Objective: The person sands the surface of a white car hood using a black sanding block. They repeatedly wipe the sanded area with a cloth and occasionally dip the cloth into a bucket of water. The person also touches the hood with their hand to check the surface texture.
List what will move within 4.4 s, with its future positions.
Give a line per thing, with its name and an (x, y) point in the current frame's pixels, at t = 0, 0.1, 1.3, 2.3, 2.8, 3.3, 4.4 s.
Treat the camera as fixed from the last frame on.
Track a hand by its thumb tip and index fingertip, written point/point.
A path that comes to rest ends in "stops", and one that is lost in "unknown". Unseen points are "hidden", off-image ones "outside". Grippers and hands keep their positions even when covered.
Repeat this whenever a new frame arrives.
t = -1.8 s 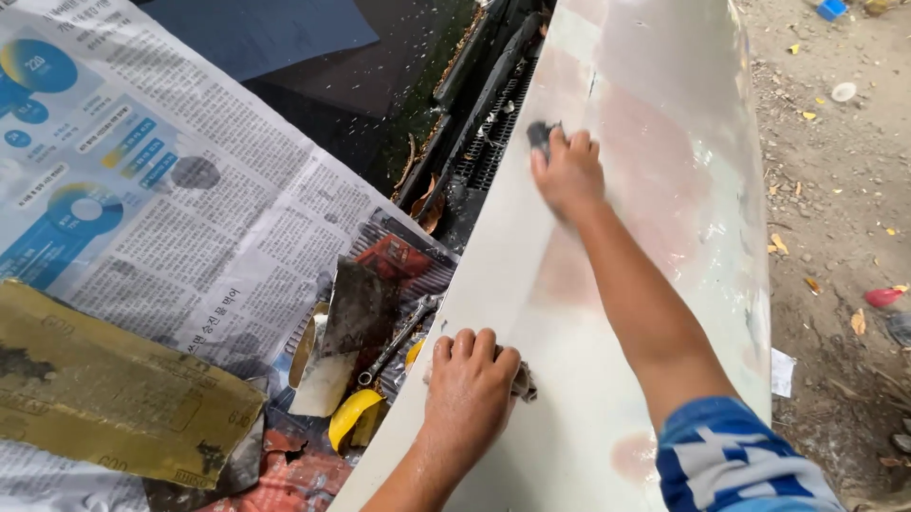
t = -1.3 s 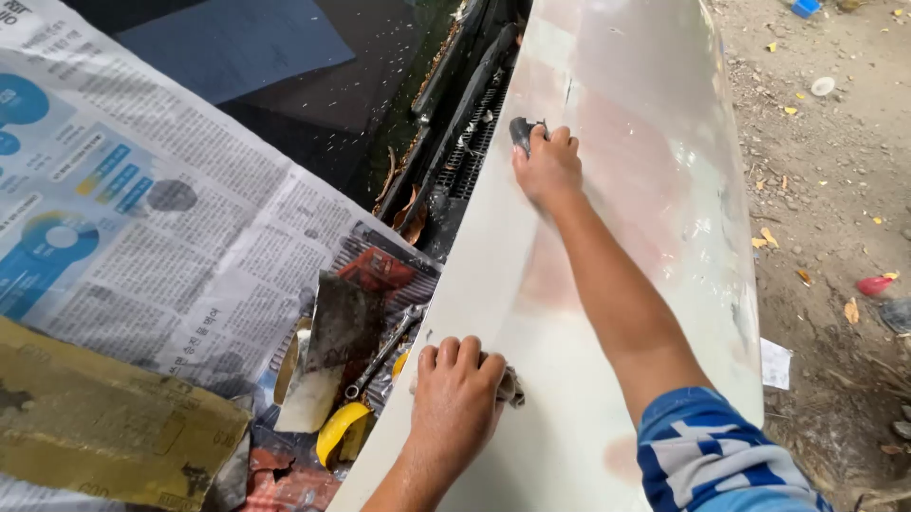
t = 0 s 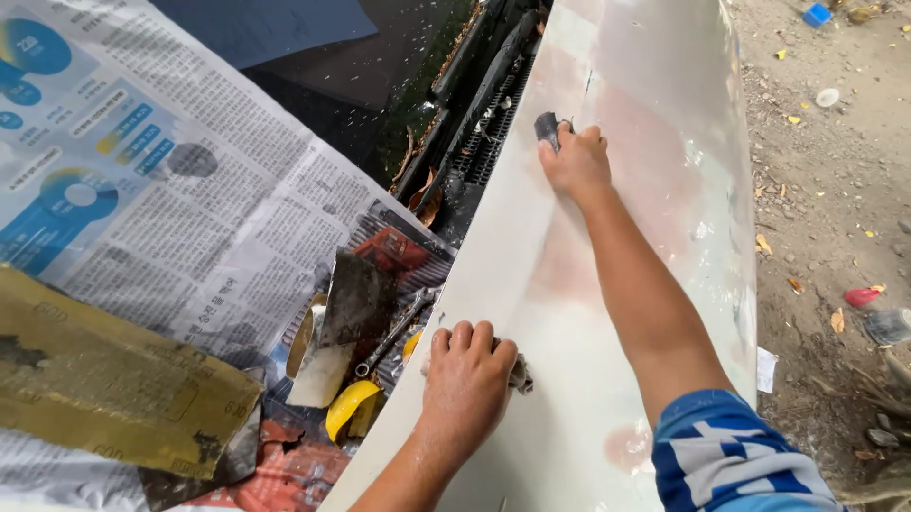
black sanding block: (551, 131) (545, 146) (557, 136) (533, 106) (529, 103) (535, 100) (513, 183)
left hand: (497, 376)/(502, 364) (497, 377)/(501, 363) (505, 378)/(512, 356) (510, 371)/(520, 352) (511, 371)/(516, 360) (515, 366)/(518, 356) (511, 365)/(513, 350)
right hand: (539, 154)/(563, 130) (533, 175)/(556, 146) (547, 160)/(564, 135) (530, 128)/(540, 103) (521, 124)/(535, 97) (531, 128)/(541, 99) (512, 194)/(521, 158)

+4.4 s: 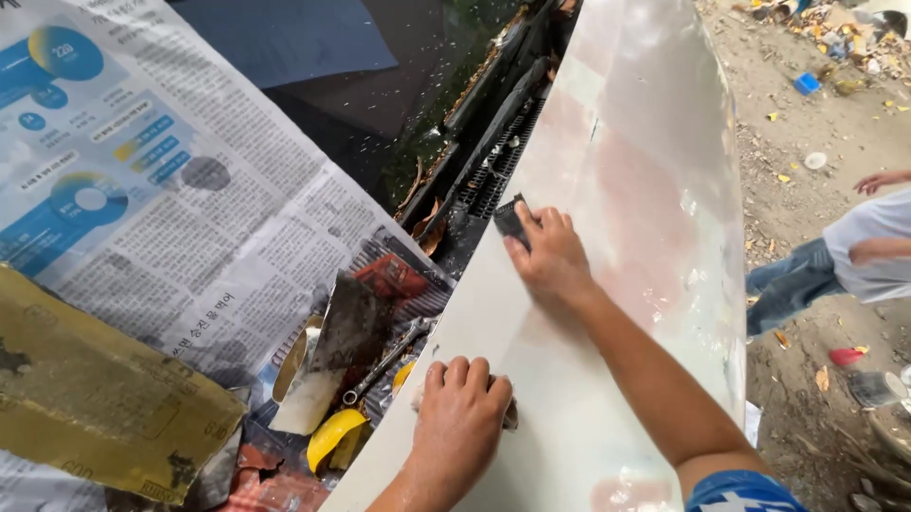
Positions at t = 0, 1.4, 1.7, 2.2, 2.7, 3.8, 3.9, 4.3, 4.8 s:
black sanding block: (512, 222) (518, 224) (552, 135) (534, 155) (536, 193) (573, 505) (580, 507) outside outside
gray-beige cloth: (508, 410) (511, 406) (517, 404) (517, 410) (514, 415) (485, 318) (498, 291) (542, 192) (574, 244)
left hand: (493, 411)/(497, 396) (496, 409)/(499, 397) (505, 411)/(504, 397) (498, 410)/(502, 396) (496, 402)/(500, 392) (490, 327)/(472, 317) (502, 300)/(486, 287) (542, 195)/(529, 181) (630, 278)/(637, 248)
right hand: (511, 233)/(523, 198) (515, 236)/(531, 199) (538, 164)/(560, 141) (525, 179)/(544, 150) (525, 205)/(548, 176) outside/(593, 486) outside/(599, 493) outside outside

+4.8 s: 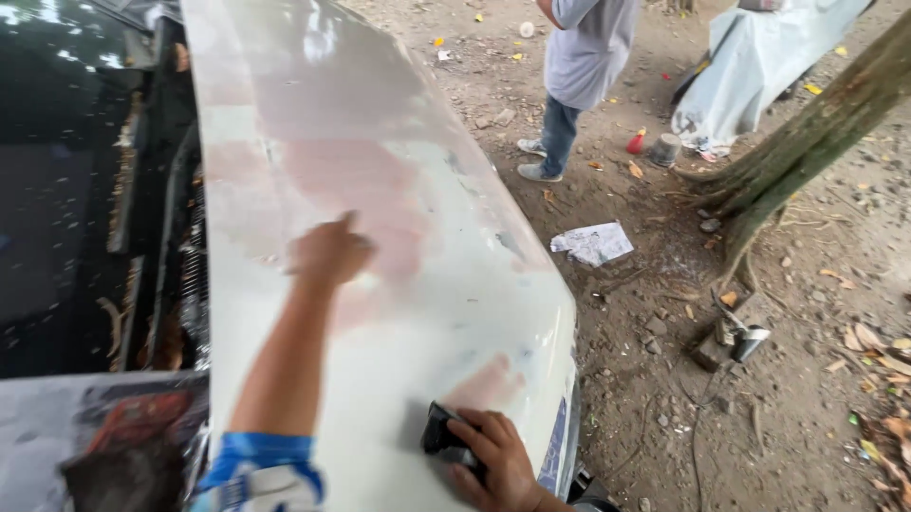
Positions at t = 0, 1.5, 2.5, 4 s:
black sanding block: (447, 435) (463, 436) (491, 490) outside
gray-beige cloth: (296, 256) (441, 486) (513, 506) (476, 445)
left hand: (356, 242)/(349, 213) (421, 466)/(410, 423) (477, 468)/(441, 440) outside
right hand: (455, 469)/(454, 421) (467, 460)/(478, 401) (516, 439)/(480, 450) (486, 483)/(493, 428)

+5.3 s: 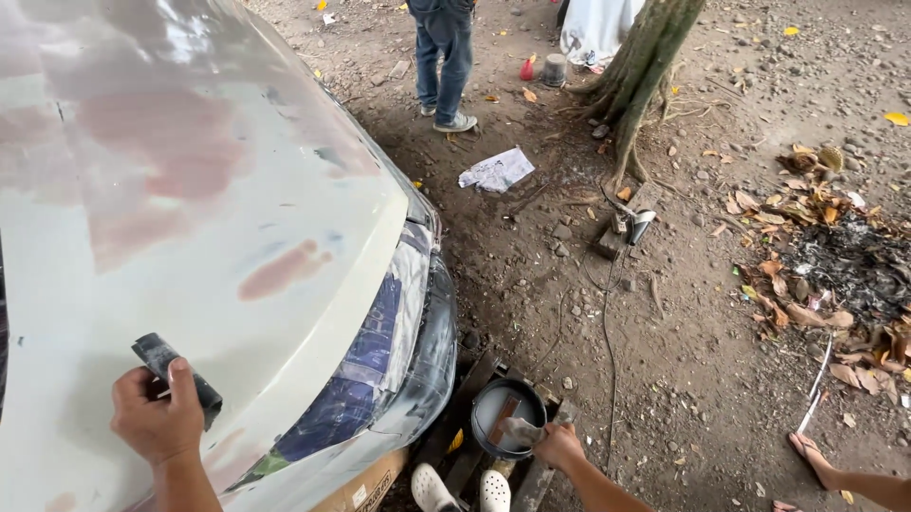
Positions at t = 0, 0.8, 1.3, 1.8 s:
black sanding block: (178, 378) (171, 381) (188, 405) (191, 422)
gray-beige cloth: (524, 431) (542, 442) (559, 443) outside
left hand: (181, 365)/(163, 383) (171, 363)/(154, 383) (194, 394)/(168, 408) (214, 414)/(174, 427)
right hand: (536, 448)/(542, 437) (546, 454)/(555, 439) (568, 457)/(577, 444) (611, 500)/(612, 500)

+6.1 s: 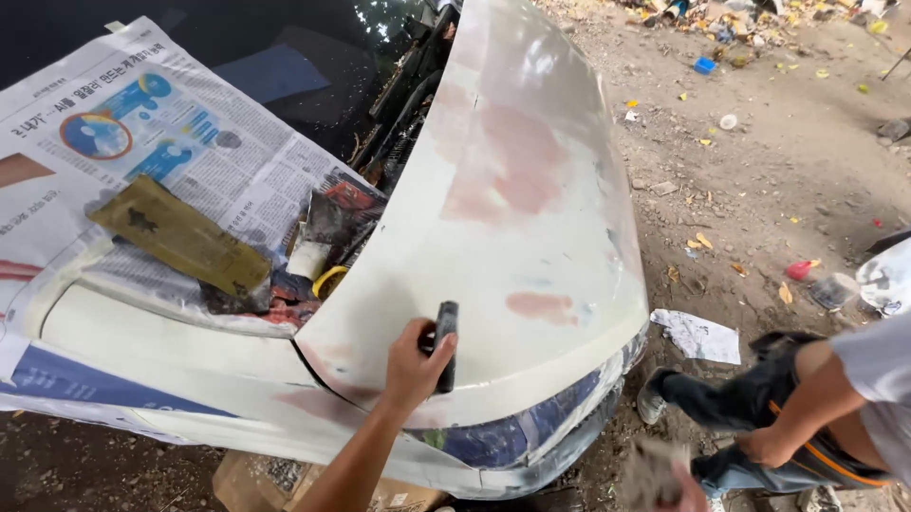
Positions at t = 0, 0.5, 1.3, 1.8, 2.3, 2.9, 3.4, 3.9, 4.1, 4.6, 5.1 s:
black sanding block: (444, 346) (400, 236) (422, 224) (441, 240) (456, 234) (478, 242) (476, 179) (470, 160) (469, 210) (474, 198) (480, 174)
gray-beige cloth: (655, 474) (456, 281) (453, 187) (487, 215) (421, 229) (439, 236) (428, 238) (431, 229) stops
left hand: (451, 336)/(435, 330) (394, 219)/(392, 226) (423, 217)/(406, 212) (418, 226)/(443, 216) (462, 242)/(460, 236) (451, 244)/(458, 241) (462, 255)/(454, 258) (468, 252)/(455, 250) stops
right hand: (685, 499)/(646, 467) (422, 314)/(439, 263) (443, 186)/(446, 179) (478, 222)/(489, 209) (470, 240)/(475, 222) (467, 256)/(487, 232) (474, 189)/(479, 176) (466, 174)/(472, 160) (468, 223)/(470, 202) (473, 214)/(475, 192) (481, 187)/(483, 170)

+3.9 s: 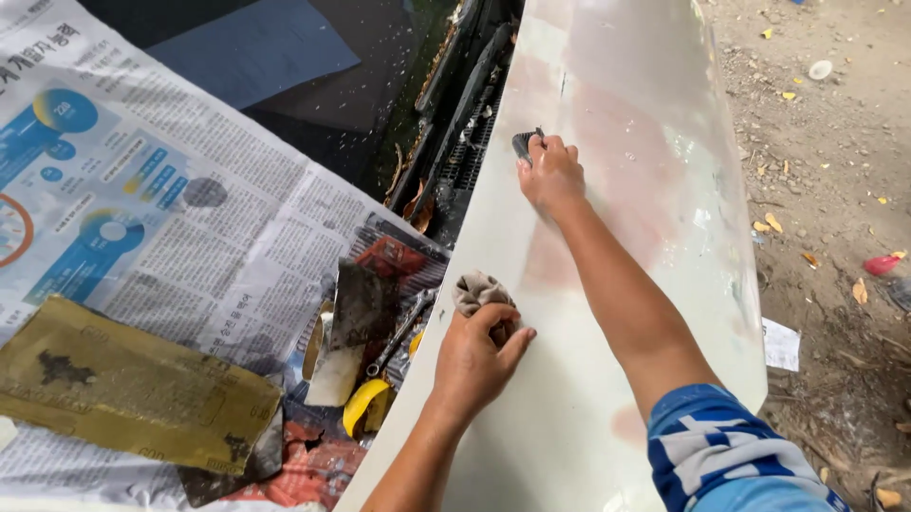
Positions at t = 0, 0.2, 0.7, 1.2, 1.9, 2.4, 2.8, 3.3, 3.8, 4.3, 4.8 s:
black sanding block: (528, 145) (520, 225) (527, 204) (537, 165) (513, 171) (511, 182) (514, 152) (490, 165) (482, 171) (481, 186) (476, 204)
left hand: (533, 336)/(512, 324) (531, 331)/(512, 316) (529, 336)/(511, 320) (533, 341)/(514, 323) (530, 341)/(512, 324) (529, 340)/(510, 322) (525, 336)/(507, 320) (531, 339)/(512, 322) (537, 342)/(518, 322) (539, 341)/(519, 322) (504, 336)/(492, 329)
right hand: (519, 168)/(530, 144) (517, 246)/(522, 211) (523, 229)/(529, 194) (537, 187)/(542, 157) (515, 191)/(522, 166) (514, 203)/(522, 172) (516, 173)/(521, 149) (496, 190)/(499, 155) (499, 187)/(496, 155) (491, 201)/(494, 167) (478, 232)/(478, 203)

